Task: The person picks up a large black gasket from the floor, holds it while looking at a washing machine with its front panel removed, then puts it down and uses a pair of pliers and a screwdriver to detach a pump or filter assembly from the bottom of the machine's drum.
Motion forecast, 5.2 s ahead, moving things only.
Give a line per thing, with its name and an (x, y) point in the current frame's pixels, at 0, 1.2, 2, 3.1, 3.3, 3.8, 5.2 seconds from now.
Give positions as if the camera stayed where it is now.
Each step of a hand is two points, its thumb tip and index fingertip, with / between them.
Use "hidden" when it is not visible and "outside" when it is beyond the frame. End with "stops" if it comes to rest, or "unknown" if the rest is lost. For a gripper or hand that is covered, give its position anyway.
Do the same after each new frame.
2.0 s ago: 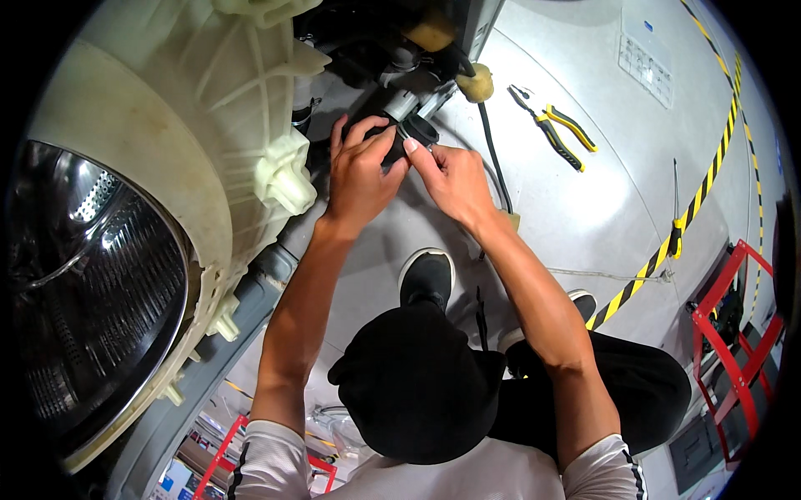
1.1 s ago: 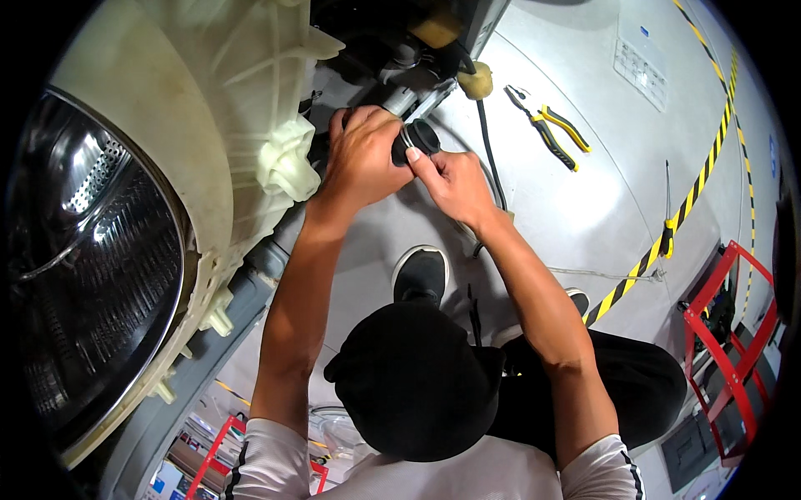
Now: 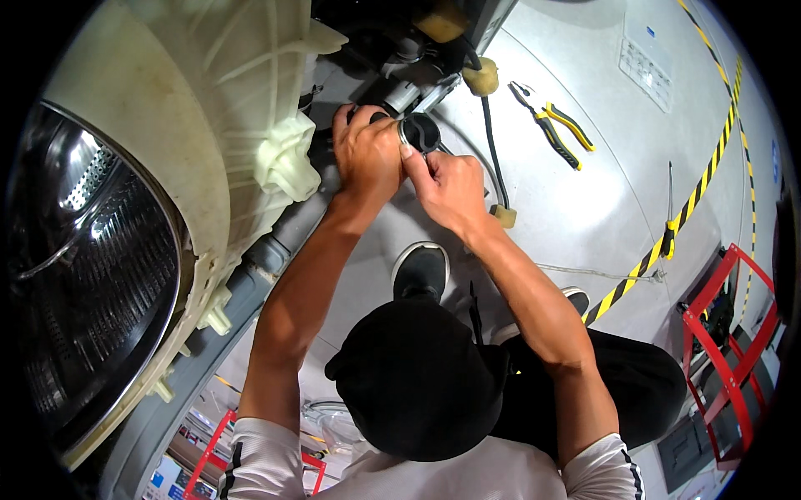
black rubber bellows hose: (413, 131) (414, 123) (419, 121) (425, 119) (426, 118) (424, 123) (430, 137)
metal wire hose clamp: (404, 135) (404, 126) (407, 124) (433, 139) (430, 137) (423, 131) (422, 137)
left hand: (405, 142)/(402, 140) (405, 135)/(398, 132) (407, 132)/(399, 117) (410, 127)/(402, 120) (409, 126)/(407, 114) (411, 137)/(408, 121) (426, 154)/(410, 129)
right hand: (402, 151)/(430, 180) (405, 140)/(428, 179) (409, 136)/(427, 168) (413, 129)/(425, 169) (414, 122)/(417, 173) (407, 150)/(436, 177) (434, 156)/(441, 121)

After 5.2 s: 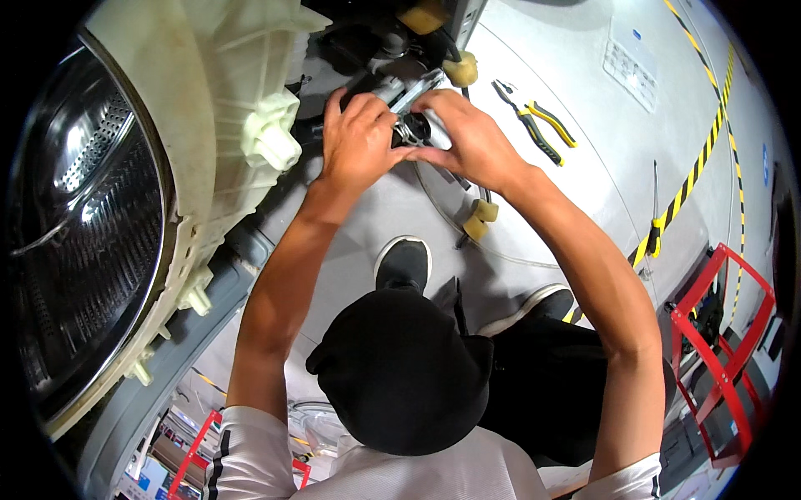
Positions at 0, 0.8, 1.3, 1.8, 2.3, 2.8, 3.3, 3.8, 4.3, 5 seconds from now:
black rubber bellows hose: (411, 129) (408, 138) (403, 141) (400, 151) (398, 149) (396, 137) (393, 132) (395, 139) (384, 113) (368, 109)
metal wire hose clamp: (404, 130) (403, 140) (400, 144) (402, 152) (404, 149) (406, 133) (402, 129) (404, 136) (388, 110) (367, 108)
left hand: (408, 147)/(392, 122) (394, 156)/(395, 128) (394, 157)/(398, 126) (387, 159)/(395, 132) (395, 162)/(400, 128) (394, 153)/(393, 122) (394, 151)/(386, 124) (389, 153)/(389, 123) (392, 130)/(380, 103) (367, 123)/(351, 117)
right hand: (414, 145)/(421, 112) (411, 161)/(411, 140) (407, 165)/(405, 148) (406, 180)/(405, 166) (407, 171)/(412, 161) (416, 154)/(421, 136) (409, 157)/(415, 141) (407, 158)/(417, 140) (394, 129)/(399, 100) (432, 131)/(429, 115)

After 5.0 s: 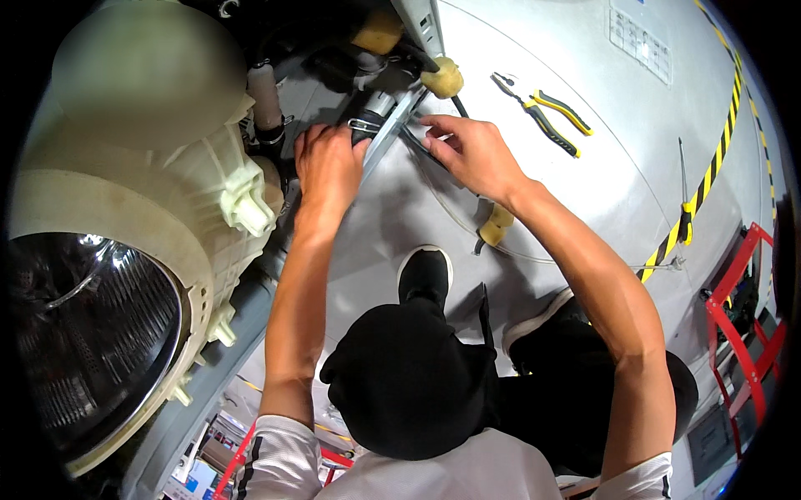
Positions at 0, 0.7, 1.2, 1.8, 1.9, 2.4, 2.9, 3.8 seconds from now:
short black drain tube: (418, 145) (418, 145) (418, 145) (418, 145) (418, 145) (410, 166) (418, 161) (424, 161)
left hand: (364, 140)/(349, 137) (363, 148)/(349, 143) (366, 146)/(348, 135) (361, 139)/(348, 124) (364, 134)/(354, 111) (373, 138)/(359, 120) stops
right hand: (429, 143)/(425, 125) (447, 149)/(440, 134) (449, 153)/(446, 138) (452, 167)/(448, 153) (449, 170)/(446, 155) (447, 172)/(446, 158) (447, 169)/(446, 153) (450, 179)/(450, 172)

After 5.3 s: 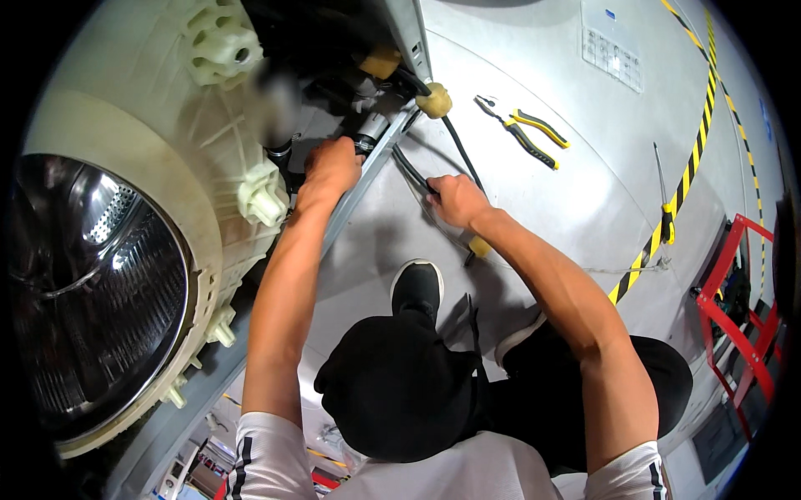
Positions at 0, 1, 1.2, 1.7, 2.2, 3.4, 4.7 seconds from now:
black rubber bellows hose: (362, 145) (316, 128) (373, 156) (391, 192) (382, 211) (376, 190) (376, 190)
metal wire hose clamp: (364, 142) (317, 118) (370, 162) (382, 197) (381, 219) (391, 188) (391, 188)
white drain pump assembly: (374, 121) (374, 121) (374, 121) (374, 121) (374, 121) (367, 103) (366, 97)
long black tube with foam sleeves: (457, 140) (457, 140) (457, 140) (457, 140) (429, 132) (446, 129) (466, 107)
short black drain tube: (419, 179) (430, 173) (426, 179) (436, 172) stops
left hand: (359, 160)/(347, 155) (324, 128)/(299, 109) (376, 178)/(366, 139) (389, 213)/(392, 168) (395, 240)/(396, 196) (372, 123)/(356, 119) (364, 110)/(353, 103)
right hand: (431, 200)/(433, 193) (435, 193)/(437, 188) (434, 194)/(436, 189) (443, 145)/(464, 136) (429, 142)/(428, 132) (447, 141)/(443, 127) (470, 117)/(467, 105)

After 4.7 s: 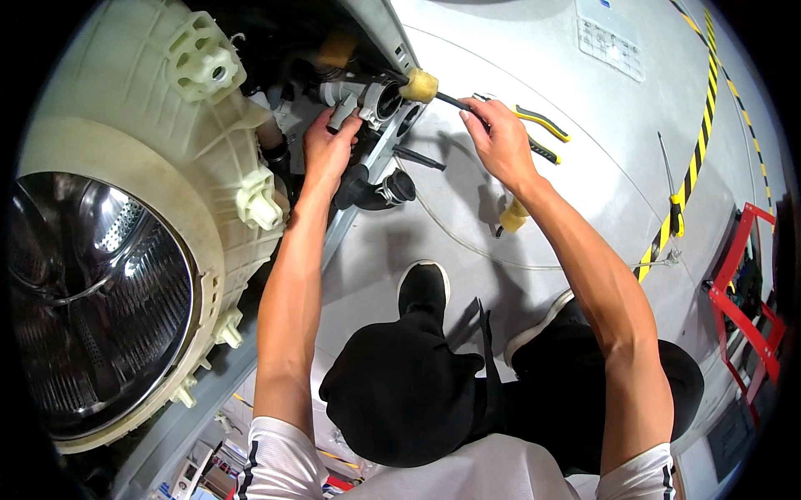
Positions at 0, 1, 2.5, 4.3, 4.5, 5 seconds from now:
long black tube with foam sleeves: (462, 105) (464, 106) (468, 126) stops
short black drain tube: (418, 157) (418, 157) (422, 140) (352, 139) (351, 136) (350, 143)
left hand: (361, 114)/(351, 108) (354, 107)/(346, 105) (351, 102)/(333, 105) (334, 98)/(325, 99) (328, 100)/(321, 101) (321, 104)/(315, 104)
right hand: (465, 115)/(463, 103) (464, 114)/(465, 101) (363, 162)/(361, 157) (353, 155)/(361, 153) (348, 156)/(355, 152) (370, 158)/(373, 159)

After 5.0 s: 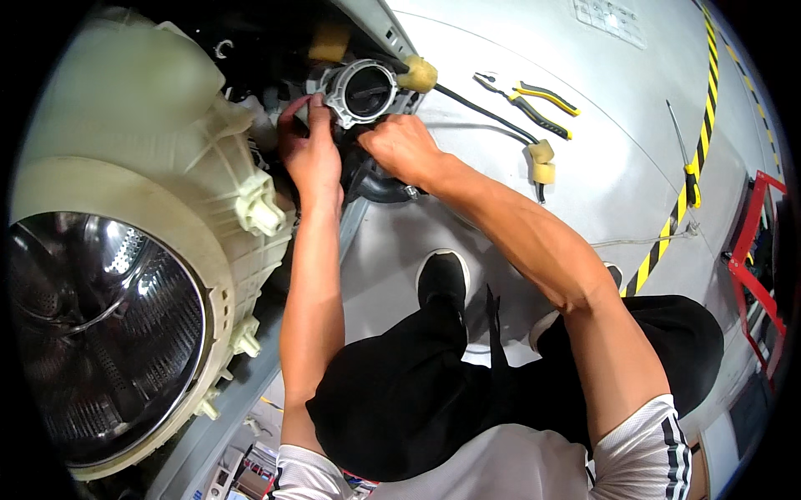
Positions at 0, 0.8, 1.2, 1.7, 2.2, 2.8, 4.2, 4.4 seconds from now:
metal wire hose clamp: (411, 190) (411, 190) (411, 190) (411, 190) (411, 190) hidden (387, 190) (381, 182)
white drain pump assembly: (354, 92) (359, 83) (364, 85) (363, 88) (374, 82) (368, 76) (427, 118) (431, 116)
short black drain tube: (354, 135) hidden hidden hidden hidden hidden (452, 212) (444, 206)
left hand: (322, 97)/(316, 98) (322, 80)/(315, 85) (336, 85)/(325, 88) (338, 88)/(326, 91) (340, 86)/(328, 91) (334, 80)/(314, 86) (415, 197)/(394, 166) (409, 193)/(385, 167)
right hand: (379, 148)/(382, 148) (371, 132)/(370, 129) (366, 136)/(363, 131) (341, 137)/(338, 113) (344, 140)/(334, 126) (345, 179)/(352, 166) (445, 92)/(455, 89) (447, 94)/(455, 95)

